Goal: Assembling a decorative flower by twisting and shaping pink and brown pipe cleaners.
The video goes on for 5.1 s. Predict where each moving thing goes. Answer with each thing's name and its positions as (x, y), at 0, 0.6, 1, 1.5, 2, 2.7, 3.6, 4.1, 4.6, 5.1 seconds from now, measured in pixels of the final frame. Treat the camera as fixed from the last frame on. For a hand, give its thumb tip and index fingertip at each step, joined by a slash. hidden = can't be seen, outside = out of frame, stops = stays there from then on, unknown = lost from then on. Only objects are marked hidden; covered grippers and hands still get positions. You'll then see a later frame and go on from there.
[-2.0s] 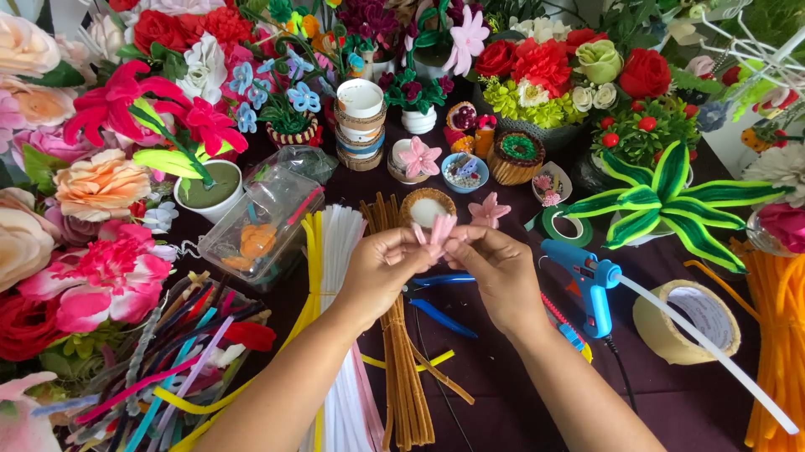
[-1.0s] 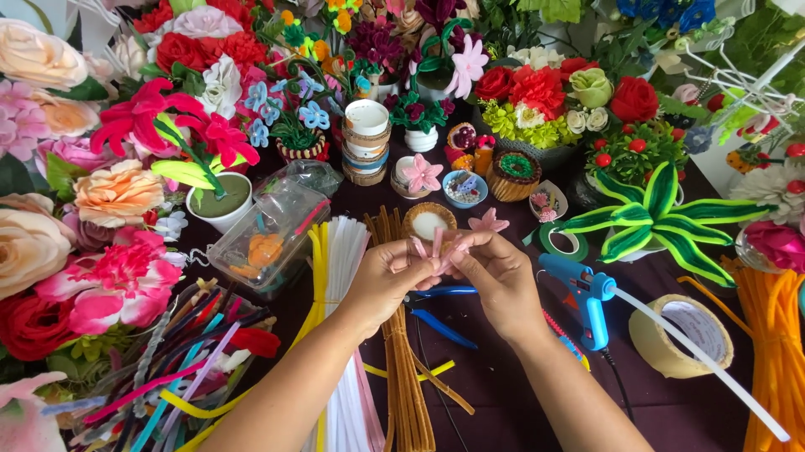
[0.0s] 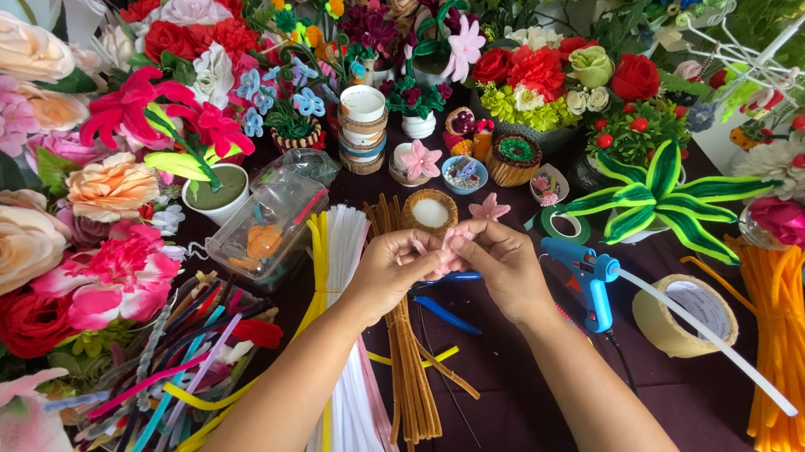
small pink pipe cleaner petal: (445, 247) (446, 255) (446, 248) (444, 249) (444, 258) (448, 276) (451, 282) (447, 254) (439, 245) (439, 267)
left hand: (448, 260)/(448, 252) (449, 263)/(451, 250) (449, 261)/(446, 249) (447, 256)/(450, 247) (453, 277)/(458, 269) (453, 295)/(453, 300) (453, 291)/(457, 291) (450, 265)/(455, 262) (446, 251)/(446, 265) (443, 272)/(444, 278)
right hand: (451, 242)/(449, 232) (450, 239)/(446, 227) (445, 243)/(444, 231) (454, 241)/(455, 221) (444, 262)/(442, 232) (451, 281)/(432, 263) (456, 278)/(447, 274) (457, 243)/(452, 244) (453, 246)/(451, 243) (448, 260)/(438, 259)

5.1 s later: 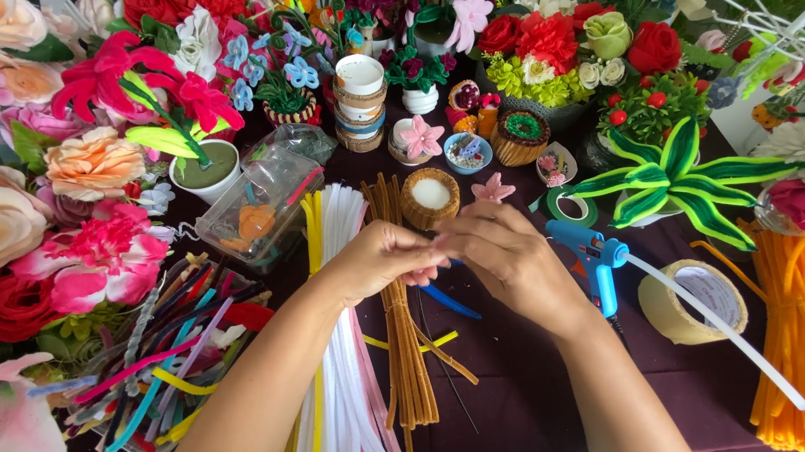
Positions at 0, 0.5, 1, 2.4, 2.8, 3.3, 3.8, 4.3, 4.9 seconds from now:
small pink pipe cleaner petal: (439, 252) (444, 273) (466, 277) (437, 260) (438, 250) (439, 228) (440, 205) (448, 229) (454, 225)
left hand: (443, 257)/(445, 263) (440, 280)/(444, 286) (436, 276)/(444, 286) (429, 255)/(437, 265) (429, 249)/(424, 269) (433, 242)/(442, 242) (451, 228)/(450, 209) (448, 236)/(453, 232) (456, 232)/(455, 230)
right hand: (449, 245)/(438, 244) (450, 266)/(445, 267) (462, 272)/(454, 269) (443, 247)/(436, 248) (441, 245)/(440, 243) (449, 245)/(452, 254) (451, 223)/(447, 222) (445, 216)/(443, 221) (462, 209)/(458, 227)

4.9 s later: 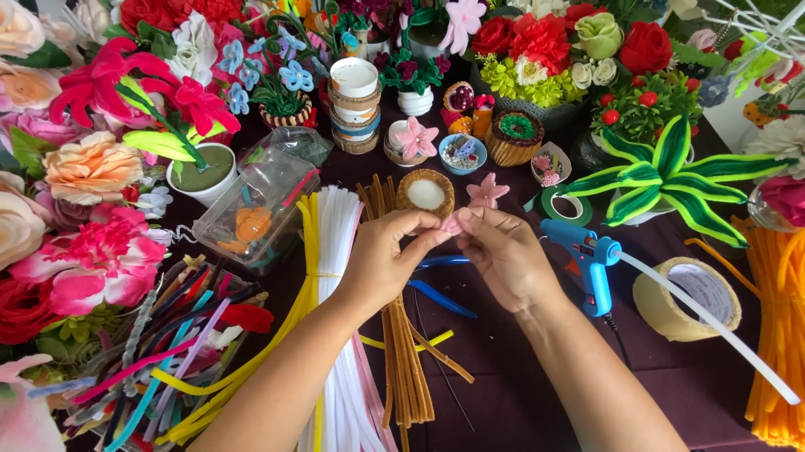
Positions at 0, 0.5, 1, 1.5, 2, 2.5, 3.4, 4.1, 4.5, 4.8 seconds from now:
left hand: (452, 232)/(451, 229) (449, 231)/(451, 230) (448, 233)/(447, 231) (442, 234)/(450, 240) (447, 235)/(456, 238) (438, 234)/(439, 228) stops
right hand: (458, 209)/(454, 226) (457, 211)/(448, 220) (458, 212)/(450, 222) (454, 217)/(441, 206) (452, 215)/(446, 215) (453, 212)/(447, 228) (462, 204)/(460, 227) (454, 207)/(453, 232) (461, 202)/(454, 227) (474, 196)/(455, 223)

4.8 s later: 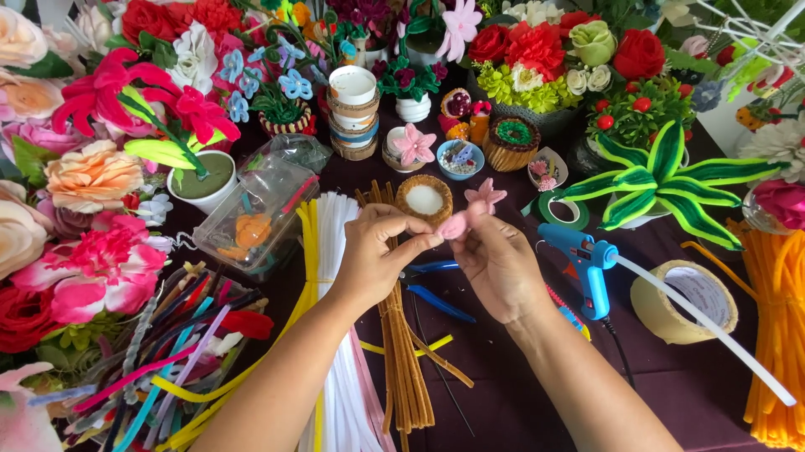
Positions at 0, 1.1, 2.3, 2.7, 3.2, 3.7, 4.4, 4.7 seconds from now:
long pink pipe cleaner: hidden hidden hidden hidden hidden (377, 386) (398, 284) (397, 234)
left hand: (435, 238)/(431, 236) (434, 239)/(425, 239) (443, 247)/(434, 244) (382, 196)/(384, 174) (368, 193)/(376, 176) (374, 195)/(379, 177) (396, 211)/(438, 205) (397, 205)/(408, 185)
right hand: (470, 202)/(452, 229) (442, 227)/(441, 234) (447, 219)/(447, 230) (479, 220)/(490, 214) (371, 369)/(373, 373) (379, 393)/(385, 397) (398, 329)/(392, 320) (392, 296)/(391, 291)

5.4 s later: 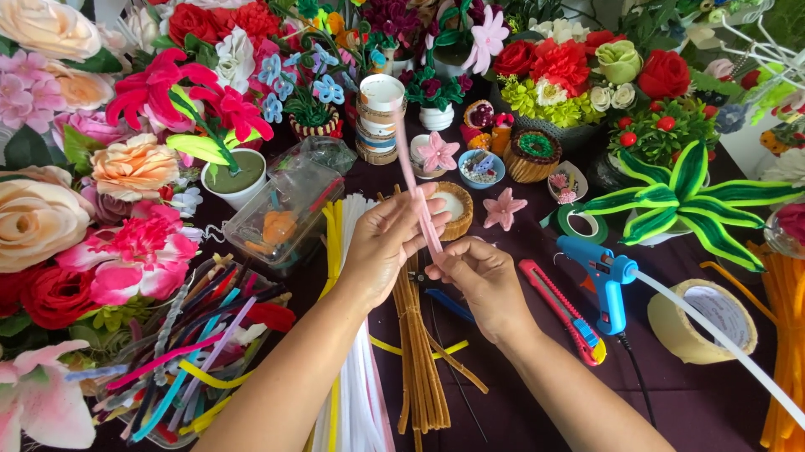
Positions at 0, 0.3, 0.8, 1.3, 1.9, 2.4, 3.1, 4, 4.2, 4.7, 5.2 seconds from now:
long pink pipe cleaner: (419, 201) (409, 197) (404, 193) (398, 189) (393, 189) (392, 187) (391, 187) (436, 246) (435, 245) (434, 243) (427, 286)
left hand: (423, 202)/(433, 184) (420, 204)/(427, 188) (416, 202)/(422, 188) (410, 198)/(416, 185) (405, 196)/(410, 181) (405, 197)/(410, 183) (402, 197)/(408, 182) (448, 227)/(456, 218) (437, 219)/(444, 211) (434, 220)/(441, 207) (459, 252)/(466, 247)
right hand: (434, 257)/(436, 263) (439, 257)/(440, 263) (436, 256)/(442, 265) (438, 252)/(437, 257) (439, 249)/(424, 264) (436, 255)/(427, 268) (437, 256)/(427, 275) (455, 241)/(452, 234) (439, 248)/(446, 225) (446, 244)/(443, 232) (475, 228)/(467, 241)

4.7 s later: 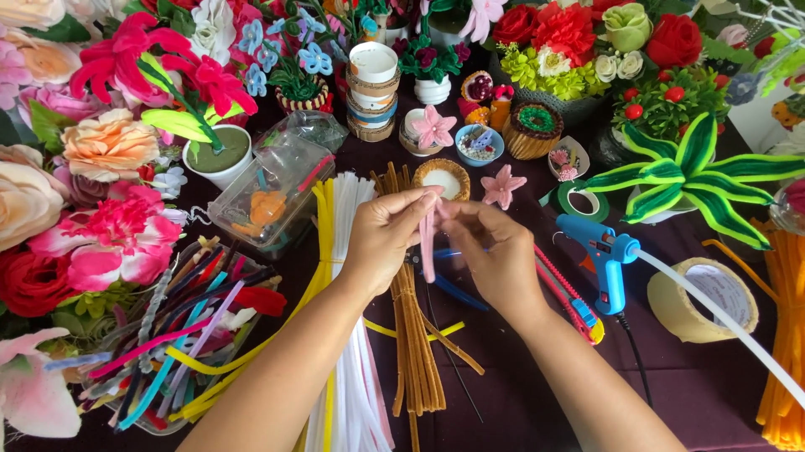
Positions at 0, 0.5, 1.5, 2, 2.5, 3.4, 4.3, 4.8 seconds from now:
long pink pipe cleaner: (429, 223) (422, 268) (398, 175) (442, 159) (385, 170) (407, 167) (394, 165) (387, 164)
left hand: (430, 199)/(436, 185) (456, 233)/(463, 227) (403, 179)/(410, 167) (427, 192)/(436, 184) (401, 176)/(417, 172) (413, 177)/(438, 170) (410, 178)/(423, 167) (400, 175)/(413, 162)
right hand: (442, 225)/(439, 212) (473, 207)/(463, 221) (420, 244)/(418, 247) (430, 231)/(429, 237) (436, 240)/(431, 239) (432, 237)/(433, 236) (432, 233)/(425, 234) (449, 216)/(423, 234)

